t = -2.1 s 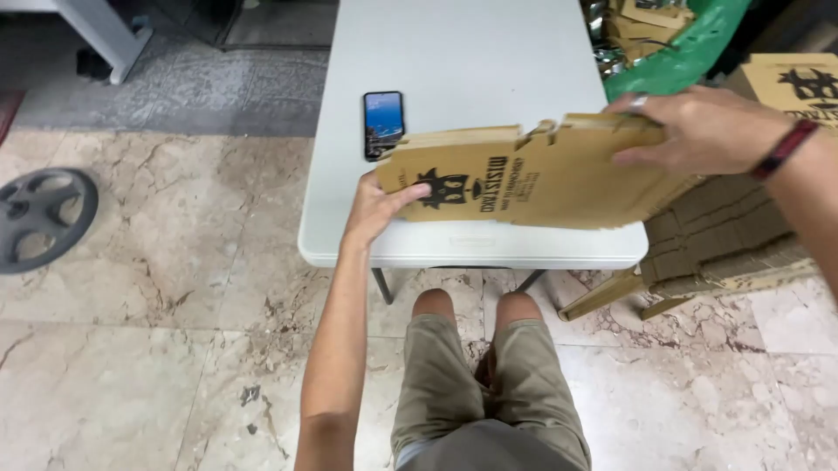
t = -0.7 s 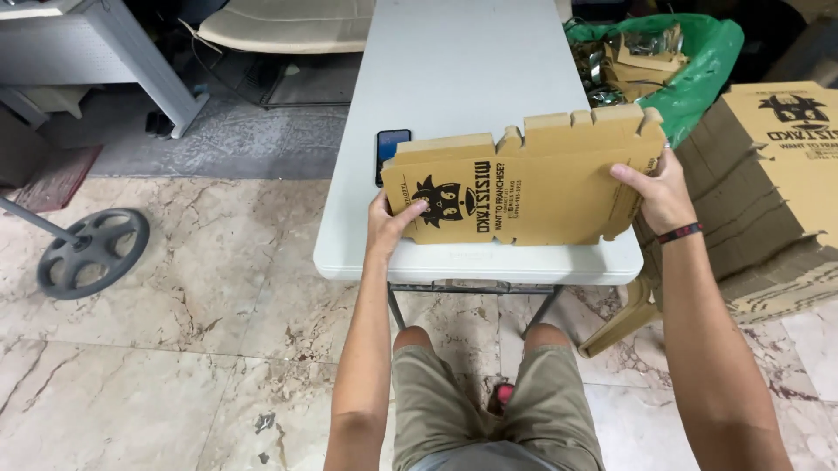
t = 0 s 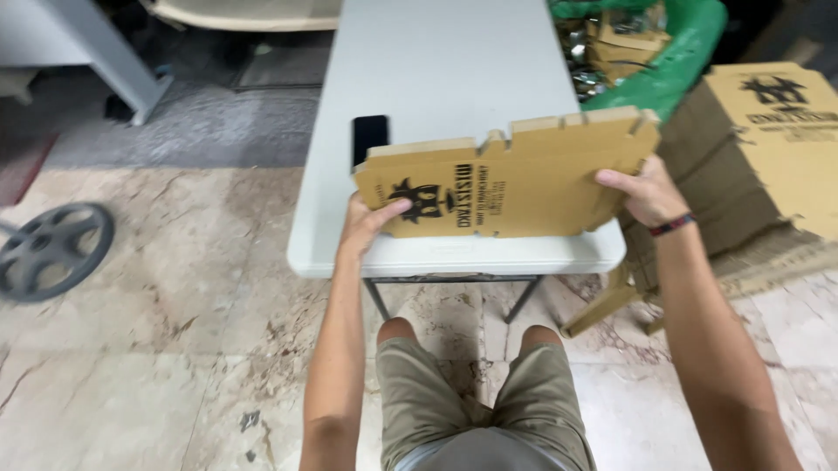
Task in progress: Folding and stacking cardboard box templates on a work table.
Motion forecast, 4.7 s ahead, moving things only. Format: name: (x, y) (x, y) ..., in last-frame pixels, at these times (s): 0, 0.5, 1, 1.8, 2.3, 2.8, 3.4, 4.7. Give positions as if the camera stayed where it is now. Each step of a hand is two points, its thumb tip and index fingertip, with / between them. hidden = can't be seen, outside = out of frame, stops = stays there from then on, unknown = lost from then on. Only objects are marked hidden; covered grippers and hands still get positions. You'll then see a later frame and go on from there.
bundle of flat printed cardboard box templates: (504, 181) (502, 175) (501, 180) (513, 166) (459, 352) (443, 381) (451, 390) (479, 407)
left hand: (409, 205)/(396, 182) (412, 204)/(397, 193) (418, 208)/(397, 193) (448, 206)/(420, 206) (391, 372)/(392, 381) (371, 399)/(379, 389) (374, 396)/(372, 402) (422, 313)/(432, 350)
right hand: (600, 177)/(599, 146) (586, 168)/(591, 150) (586, 162)/(597, 150) (579, 154)/(590, 160) (522, 313)/(563, 350) (466, 319)/(478, 291) (449, 329)/(479, 329) (429, 369)/(469, 347)

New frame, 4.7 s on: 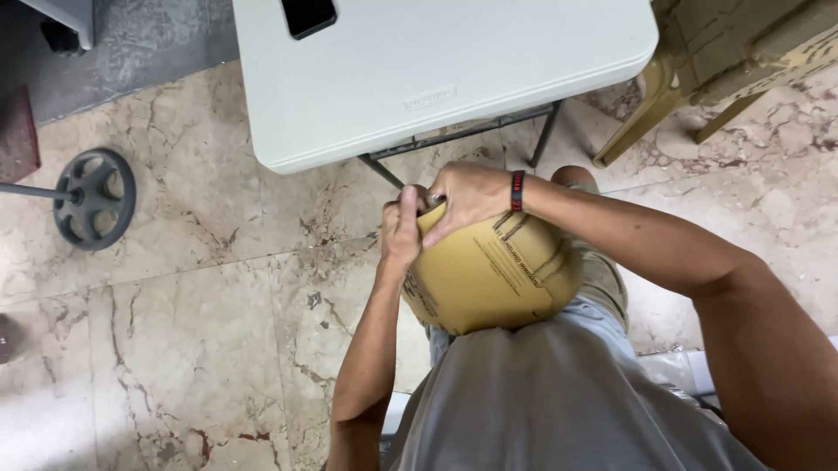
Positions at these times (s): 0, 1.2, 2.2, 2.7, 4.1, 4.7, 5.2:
bundle of flat printed cardboard box templates: (482, 268) (465, 271) (464, 296) (469, 276) stops
left hand: (405, 187)/(428, 221) (369, 215)/(395, 255) (345, 253)/(388, 285) (348, 252)/(382, 279) (355, 237)/(389, 265) stops
right hand: (423, 243)/(462, 212) (533, 271)/(512, 245) (513, 275)/(489, 236) (521, 247)/(496, 221) (513, 272)/(482, 234) (508, 280)/(482, 245) (507, 276)/(481, 243)

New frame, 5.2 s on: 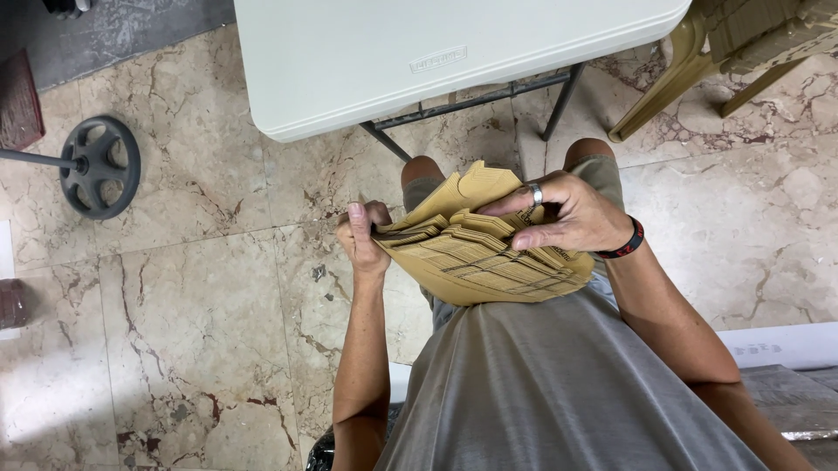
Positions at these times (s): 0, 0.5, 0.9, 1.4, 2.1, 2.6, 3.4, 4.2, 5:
bundle of flat printed cardboard box templates: (475, 241) (475, 243) (472, 240) (470, 243) (463, 243) (478, 231) (512, 244) (505, 250) (500, 257)
left hand: (354, 206)/(389, 239) (357, 206)/(389, 239) (356, 205)/(388, 238) (352, 214)/(388, 246) (354, 210)/(387, 240) (352, 192)/(387, 225) (369, 174)/(410, 214) (362, 188)/(401, 229) (362, 196)/(398, 227)
right hand: (514, 247)/(488, 212) (512, 249)/(482, 198) (510, 256)/(481, 214) (512, 267)/(481, 224) (506, 248)/(470, 214) (509, 239)/(484, 192) (566, 298)/(515, 205) (531, 293)/(500, 217) (535, 310)/(502, 225)

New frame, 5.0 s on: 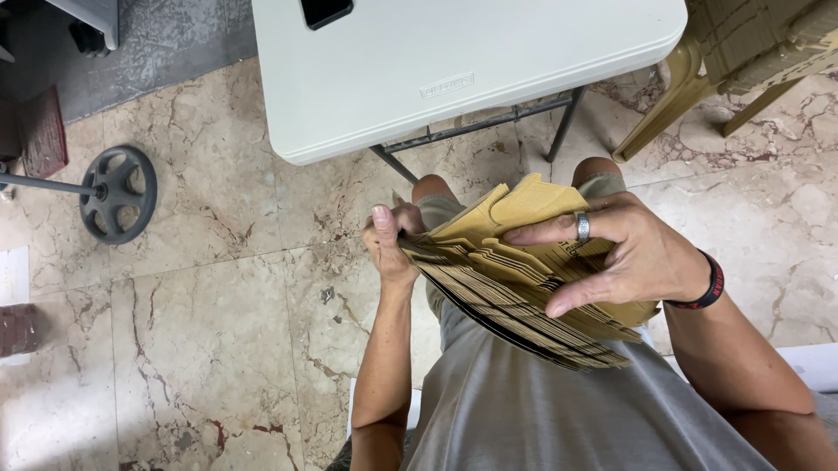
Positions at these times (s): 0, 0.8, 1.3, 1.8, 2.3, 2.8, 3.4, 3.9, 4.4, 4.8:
bundle of flat printed cardboard box templates: (513, 271) (506, 282) (504, 285) (503, 282) (502, 282) (504, 281) (504, 281) (510, 268) (505, 249) (525, 211)
left hand: (378, 215)/(412, 245) (377, 219)/(415, 255) (378, 220)/(416, 257) (377, 218)/(420, 254) (378, 219)/(418, 256) (379, 219)/(420, 255) (376, 220)/(419, 253) (385, 213)/(409, 254) (385, 204)/(414, 245) (530, 102)/(528, 160)
right hand: (551, 322)/(516, 238) (549, 346)/(514, 253) (550, 344)/(516, 256) (552, 341)/(516, 252) (549, 338)/(515, 255) (547, 329)/(515, 256) (549, 275)/(531, 213) (543, 283)/(522, 222) (515, 289)/(507, 215) (595, 151)/(611, 120)

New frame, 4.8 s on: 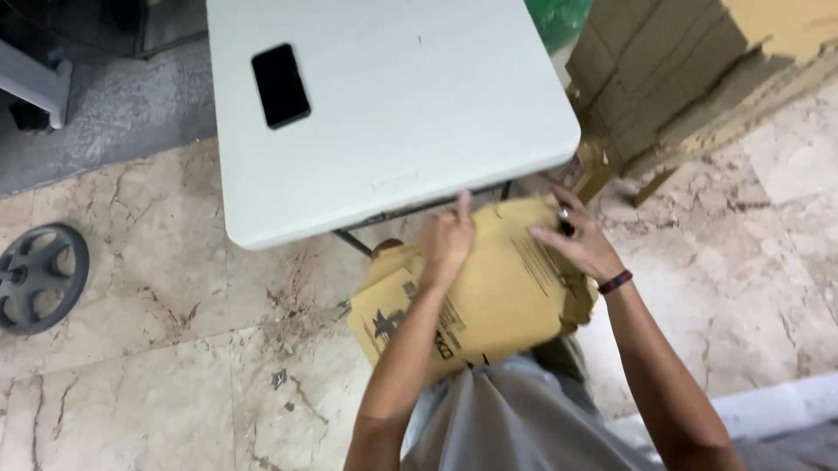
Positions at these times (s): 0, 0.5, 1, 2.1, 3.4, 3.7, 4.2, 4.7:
bundle of flat printed cardboard box templates: (474, 288) (489, 292) (482, 277) (421, 65) (480, 311) (447, 324) (427, 325) (418, 352)
left hand: (469, 194)/(473, 240) (363, 259)/(370, 282) (380, 308)/(370, 288) (327, 115)/(293, 82) (396, 340)/(401, 317) (375, 338)/(383, 311) (365, 340)/(374, 319) (369, 333)/(378, 316)
right hand: (529, 234)/(539, 207) (574, 209)/(583, 222) (569, 248)/(561, 230) (515, 35)/(527, 7) (538, 260)/(574, 264) (480, 233)/(473, 208) (440, 196)/(429, 231) (409, 249)/(428, 264)

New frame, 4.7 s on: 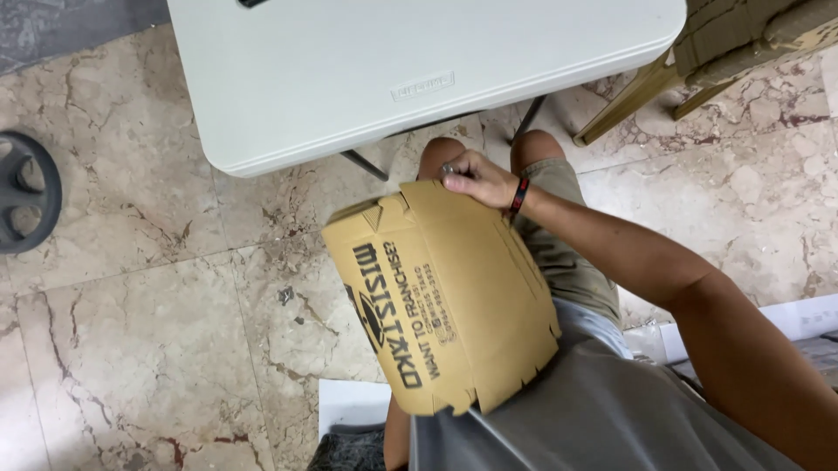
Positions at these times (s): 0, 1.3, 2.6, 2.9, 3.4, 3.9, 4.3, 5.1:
bundle of flat printed cardboard box templates: (445, 294) (471, 258) (540, 266) (521, 324) (521, 342) (521, 336) (516, 319) (517, 307)
left hand: (389, 272)/(396, 251) (391, 207)/(421, 227) (388, 282)/(413, 302) (408, 291)/(422, 314) (378, 292)/(410, 314) (368, 297)/(407, 324) (374, 290)/(408, 317) (370, 285)/(397, 312)
right hand: (439, 180)/(459, 197) (423, 225)/(450, 204) (429, 343)/(461, 315) (671, 281)/(594, 205) (618, 375)/(575, 351) (594, 341)/(541, 303) (598, 365)/(561, 312) (585, 291)/(555, 268)

